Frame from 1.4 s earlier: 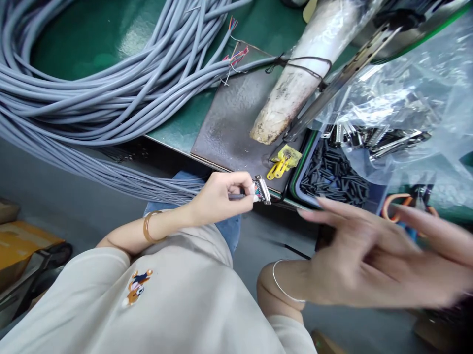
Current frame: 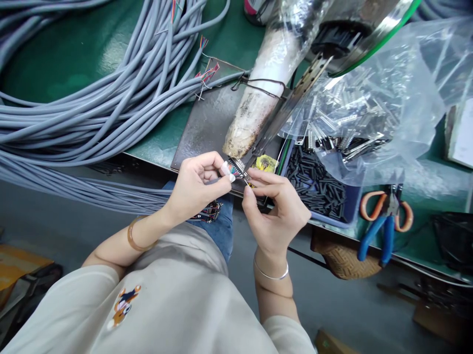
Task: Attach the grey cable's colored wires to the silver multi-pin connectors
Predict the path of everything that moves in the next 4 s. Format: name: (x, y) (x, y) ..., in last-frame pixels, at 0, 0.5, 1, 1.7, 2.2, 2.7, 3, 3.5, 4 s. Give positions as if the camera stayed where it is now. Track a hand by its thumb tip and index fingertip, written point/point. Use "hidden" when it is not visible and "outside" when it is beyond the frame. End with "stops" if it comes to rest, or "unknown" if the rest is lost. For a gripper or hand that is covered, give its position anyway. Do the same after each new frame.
grey cable with silver connector: (231, 170) (230, 201) hidden hidden hidden hidden hidden hidden hidden
grey cable with colored wires: hidden hidden hidden (179, 108) (176, 108) (211, 263) (218, 259) (216, 200) (216, 197)
thin solder wire: hidden hidden (284, 188) (279, 190) (284, 190) (324, 210) (314, 203) hidden hidden
left hand: (236, 184)/(226, 179) (231, 211)/(228, 213) (191, 138)/(188, 132) (179, 119)/(185, 108) (194, 121)/(188, 122) (216, 254)/(205, 258) (235, 261)/(226, 258) (235, 207)/(229, 200) (234, 200)/(229, 197)
right hand: (244, 188)/(246, 194) (260, 194)/(262, 199) (285, 213)/(294, 216) (270, 210)/(275, 215) (272, 209)/(275, 214) (381, 282)/(360, 248) (365, 255)/(334, 222) (250, 198)/(246, 194) (242, 195)/(240, 200)

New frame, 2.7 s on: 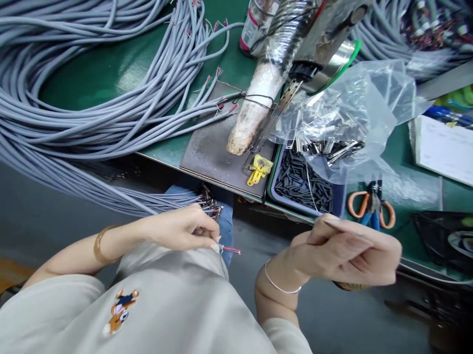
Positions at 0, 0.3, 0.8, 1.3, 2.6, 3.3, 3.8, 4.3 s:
grey cable with colored wires: (219, 247) (226, 238) (222, 193) (221, 191) stops
left hand: (223, 239)/(213, 244) (242, 238)/(233, 237) (239, 197)/(233, 193) (237, 193)/(233, 191) (238, 193)/(234, 191) (242, 191)/(232, 192) (243, 193)/(232, 190) (235, 194)/(234, 194)
right hand: (354, 235)/(338, 214) (341, 216)/(319, 198) (251, 191)/(247, 188) (244, 189)/(242, 194) (238, 191)/(239, 195) (251, 191)/(249, 181) (247, 194)/(245, 199) (246, 190)/(244, 191)

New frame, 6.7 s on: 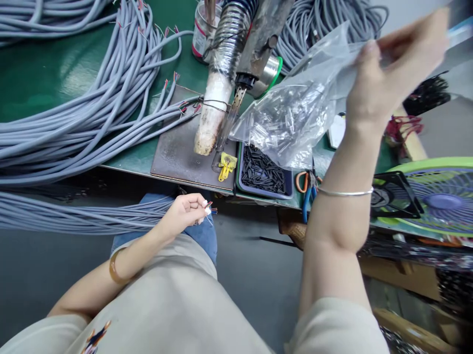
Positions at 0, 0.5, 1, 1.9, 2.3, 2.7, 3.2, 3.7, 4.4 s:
grey cable with colored wires: (201, 207) (203, 205) (202, 205) (199, 194) (199, 188) (200, 187) (197, 183) (197, 176) (202, 199)
silver multi-pin connector: hidden hidden hidden (254, 138) (231, 197) (240, 179) (222, 175) (217, 171) (216, 200)
clear plastic bag of connectors: hidden (300, 109) (296, 115) (284, 118) stops
thin solder wire: hidden hidden hidden hidden hidden hidden (230, 154) (236, 163) (244, 178)
left hand: (214, 212)/(204, 211) (215, 209)/(204, 209) (216, 206)/(205, 207) (216, 198)/(203, 197) (215, 191)/(205, 187) (219, 188)/(205, 186) (212, 184)/(200, 183) (214, 176)/(203, 177) (217, 207)/(208, 202)

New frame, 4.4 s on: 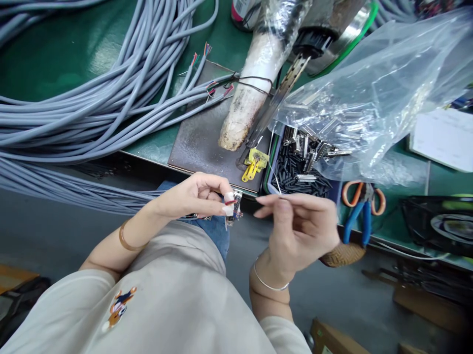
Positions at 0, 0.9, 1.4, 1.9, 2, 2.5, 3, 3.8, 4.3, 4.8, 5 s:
grey cable with colored wires: (220, 202) (217, 179) (218, 171) (219, 168) (220, 168) (219, 172) (216, 175) stops
silver multi-pin connector: (236, 206) (248, 179) (245, 169) (246, 167) (246, 167) (242, 170) stops
thin solder wire: (278, 184) (260, 159) (259, 149) (259, 149) (259, 149) (260, 149) hidden hidden hidden hidden hidden
left hand: (238, 216)/(227, 206) (237, 187)/(221, 181) (238, 175)/(224, 173) (244, 171)/(225, 171) (245, 172)/(225, 171) (245, 177)/(225, 174) (234, 174)/(223, 175) stops
right hand: (273, 200)/(277, 198) (254, 191)/(256, 191) (246, 181)/(247, 184) (246, 177)/(247, 179) (246, 177)/(247, 180) (246, 179)/(249, 184) (242, 180)/(246, 183) (240, 179)/(246, 185) (242, 178)/(246, 184) (239, 175)/(244, 180) (235, 179)/(239, 184)

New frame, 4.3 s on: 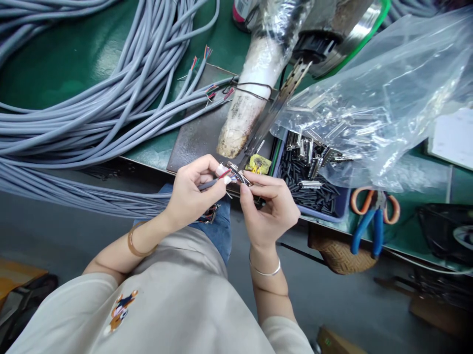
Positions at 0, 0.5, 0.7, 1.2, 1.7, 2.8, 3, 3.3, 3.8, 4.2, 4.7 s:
grey cable with colored wires: (213, 181) (214, 179) (213, 181) (212, 192) (210, 198) (213, 180) (213, 179) (212, 180) (212, 184) (213, 192) (215, 208)
silver multi-pin connector: (239, 175) (241, 172) (238, 174) (239, 185) (236, 192) (238, 171) (241, 171) (239, 171) (238, 175) (234, 193) (233, 214)
thin solder wire: hidden hidden hidden (268, 179) (271, 180) (257, 161) (259, 156) (258, 160) (257, 166) (257, 171) (264, 185)
left hand: (230, 180)/(221, 182) (230, 178)/(224, 180) (230, 180)/(222, 182) (229, 194)/(224, 194) (231, 200)/(220, 199) (227, 175)/(221, 182) (227, 173)/(222, 180) (228, 173)/(222, 180) (229, 181)/(220, 184) (228, 200)/(228, 190) (228, 216)/(230, 213)
right hand: (241, 185)/(245, 192) (238, 181)/(243, 188) (234, 186)/(237, 192) (245, 199)/(243, 193) (254, 198)/(256, 184) (241, 186)/(243, 188) (240, 184)/(244, 188) (239, 184)/(243, 188) (239, 190)/(242, 194) (241, 195)/(244, 199) (238, 206)/(235, 204)

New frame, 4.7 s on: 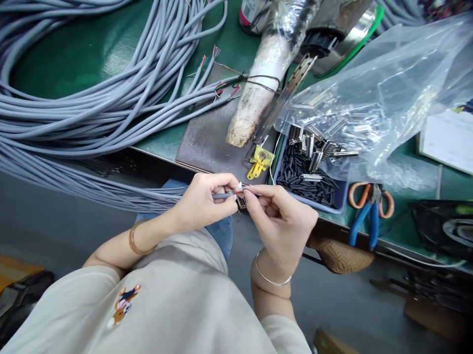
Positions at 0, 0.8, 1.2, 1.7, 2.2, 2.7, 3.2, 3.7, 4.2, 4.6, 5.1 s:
grey cable with colored wires: (223, 195) (222, 191) (219, 188) (219, 186) (205, 184) (209, 184) (214, 187) (224, 189) (221, 179) (219, 178) (220, 170)
silver multi-pin connector: (241, 201) (243, 186) (241, 193) (237, 180) (231, 188) (234, 189) (232, 186) (240, 191) (244, 181) (239, 174) (241, 161)
thin solder wire: (271, 172) (270, 171) hidden hidden hidden (272, 176) (267, 175) (270, 173) (261, 169) (263, 157) (265, 151)
left hand: (236, 203)/(238, 200) (235, 199)/(238, 190) (241, 192)/(233, 189) (234, 190)/(232, 185) (212, 187)/(209, 183) (220, 187)/(215, 186) (229, 190)/(219, 188) (245, 202)/(230, 193) (244, 184)/(226, 179) (243, 183)/(228, 181) (238, 167)/(229, 169)
right hand: (246, 192)/(243, 191) (242, 193)/(242, 196) (251, 185)/(249, 174) (240, 187)/(237, 186) unknown

